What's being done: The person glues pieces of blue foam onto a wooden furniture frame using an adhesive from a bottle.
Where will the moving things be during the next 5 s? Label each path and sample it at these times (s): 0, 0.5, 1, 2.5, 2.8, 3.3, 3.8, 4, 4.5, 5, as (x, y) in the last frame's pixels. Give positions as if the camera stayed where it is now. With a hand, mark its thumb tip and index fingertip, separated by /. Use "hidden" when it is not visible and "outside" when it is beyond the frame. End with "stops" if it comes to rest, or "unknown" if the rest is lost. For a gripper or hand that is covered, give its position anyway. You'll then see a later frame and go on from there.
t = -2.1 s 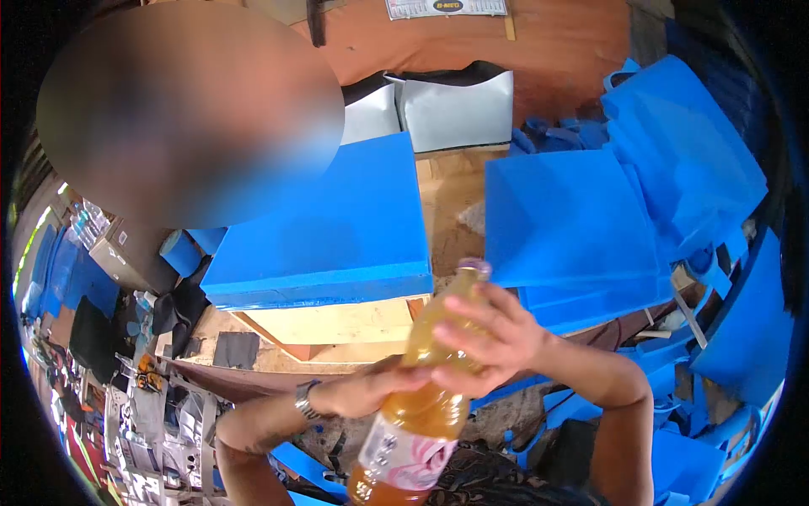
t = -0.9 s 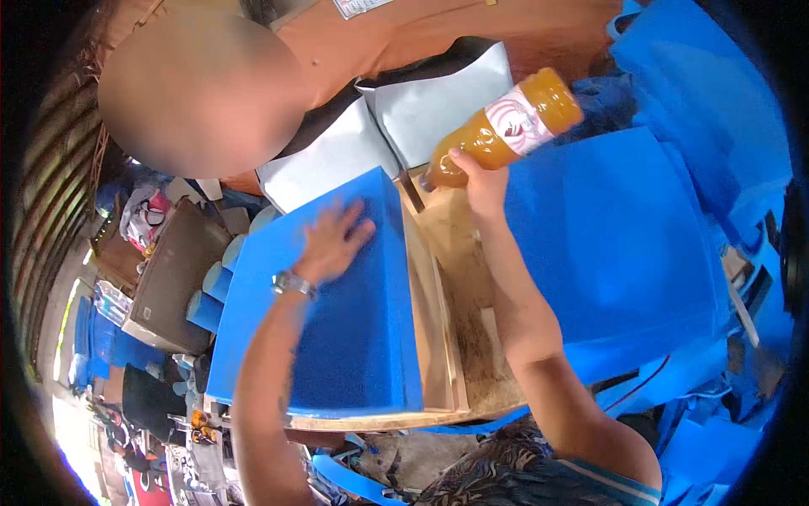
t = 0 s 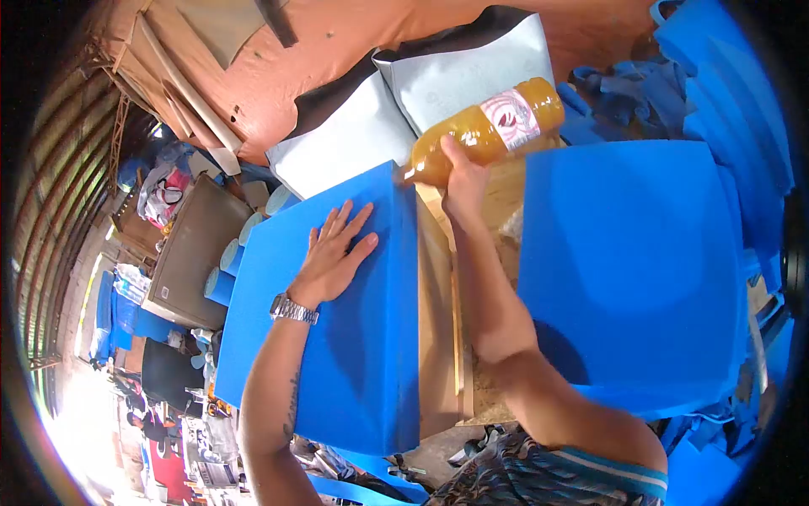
plastic bottle of amber glue: (487, 130) (487, 149) (515, 228) (530, 353) (543, 458) (589, 224) (473, 113) (470, 98) (560, 415) outside
wooden box frame topped with blue foam: (335, 316) (336, 316) hidden (335, 338) (343, 341) (335, 336) (335, 323) (329, 330) (299, 366) (368, 318)
right hand: (445, 141)/(457, 131) (443, 165)/(457, 152) (455, 227)/(472, 200) (424, 361)/(427, 327) (428, 418)/(426, 384) (521, 214)/(534, 193) (430, 117)/(454, 108) (429, 110)/(457, 104) (562, 431)/(570, 365) outside

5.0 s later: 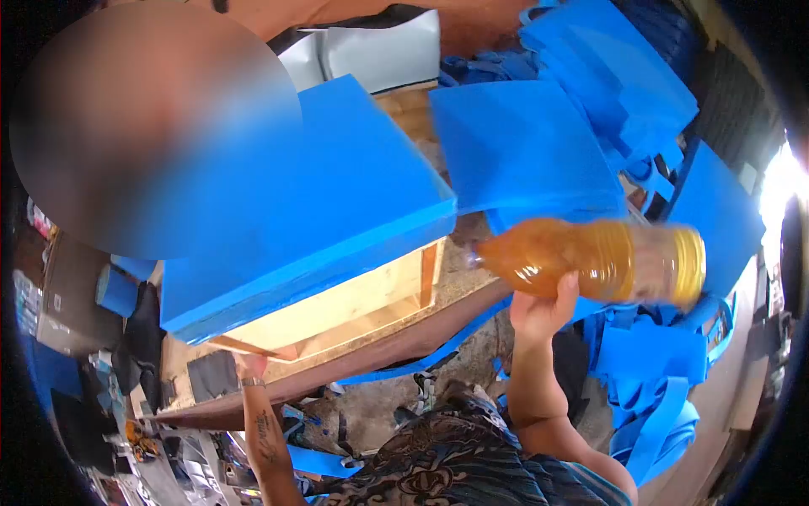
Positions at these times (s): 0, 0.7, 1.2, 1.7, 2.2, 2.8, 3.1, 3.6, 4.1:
plastic bottle of amber glue: (592, 261) (538, 419) (505, 379) (541, 352) (550, 337) (594, 268) (616, 228) (394, 433) (329, 496)
wooden box frame topped with blue foam: (310, 228) (310, 274) (288, 273) (302, 259) (342, 232) (366, 218) (362, 218) (276, 265) (242, 265)
left hand: (229, 336)/(244, 324) (162, 343)/(150, 316) (269, 266)/(278, 220) (267, 267)/(277, 220) (271, 268)/(280, 220) (274, 267)/(282, 218) (275, 267)/(280, 218) (262, 271)/(277, 224) (258, 275)/(272, 224)
right hand: (567, 276)/(565, 235) (444, 432)/(507, 360) (403, 334)/(458, 301) (456, 295)/(478, 282) (495, 262)/(491, 260) (531, 223)/(562, 201) (570, 193)/(593, 186) (344, 420)/(385, 368) (314, 446)/(361, 434)

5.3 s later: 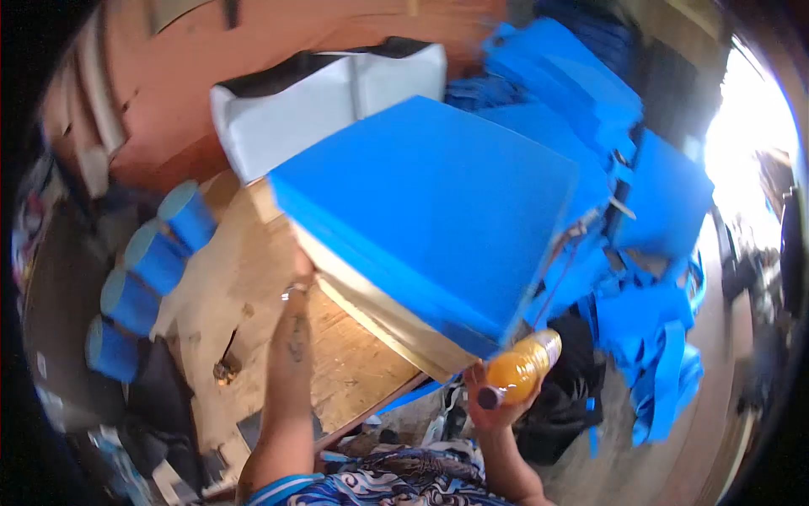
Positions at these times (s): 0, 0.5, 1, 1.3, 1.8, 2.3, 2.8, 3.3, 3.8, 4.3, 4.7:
plastic bottle of amber glue: (521, 368) (552, 354) (578, 240) (585, 226) (610, 291) (588, 318) (588, 261) (582, 197) (581, 214) (589, 254) (571, 173)
wooden box frame topped with blue foam: (423, 228) (375, 263) (362, 231) (380, 228) (433, 216) (424, 215) (417, 215) (431, 201) (437, 192) stops
left hand: (290, 233)/(304, 226) (274, 388)/(279, 367) (396, 361)/(361, 361) (442, 369)/(403, 349) (460, 172)/(449, 141) unknown
right hand: (544, 375)/(509, 350) (570, 364)/(550, 331) (553, 267)/(552, 258) (559, 262)/(559, 251) (558, 304)/(575, 264) (552, 302)/(550, 264) (543, 248)/(545, 225) (535, 200)/(535, 183) (538, 193)/(539, 173) (541, 192)/(540, 171) (535, 166)/(534, 153)

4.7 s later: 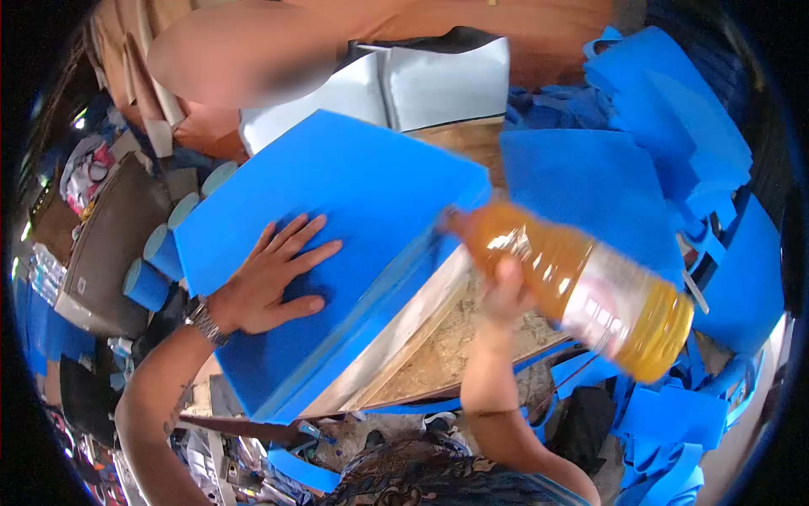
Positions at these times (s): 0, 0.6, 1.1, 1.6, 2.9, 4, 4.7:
plastic bottle of amber glue: (571, 283) (565, 296) (588, 204) (554, 258) (535, 406) outside outside
wooden box frame topped with blue foam: (331, 263) (336, 259) (339, 256) (309, 269) (364, 306) (243, 376) hidden
right hand: (504, 258)/(520, 230) (514, 223)/(532, 203) (529, 180)/(547, 169) (549, 279)/(525, 237) (549, 412)/(523, 381) (469, 484)/(517, 470) (293, 477)/(351, 470)

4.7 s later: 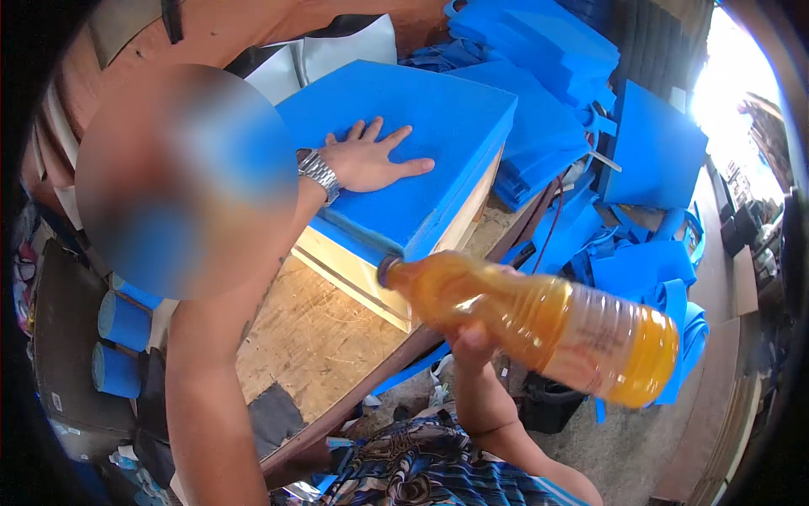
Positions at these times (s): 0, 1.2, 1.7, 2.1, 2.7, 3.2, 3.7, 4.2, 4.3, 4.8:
plastic bottle of amber glue: (533, 324) (578, 243) (572, 258) (585, 212) (582, 202) (589, 141) (589, 122) (589, 109) (597, 115) (591, 127)
wooden box frame topped with blue foam: hidden (382, 166) (410, 153) hidden hidden hidden (433, 142) stops
right hand: (462, 314)/(499, 259) (508, 227)/(524, 214) (501, 245)/(535, 209) (518, 197)/(547, 174) (518, 141)/(544, 128) (534, 120)/(555, 111) (543, 111)/(559, 104) (550, 101)/(564, 95) (557, 104)/(569, 98) (552, 115)/(561, 105)

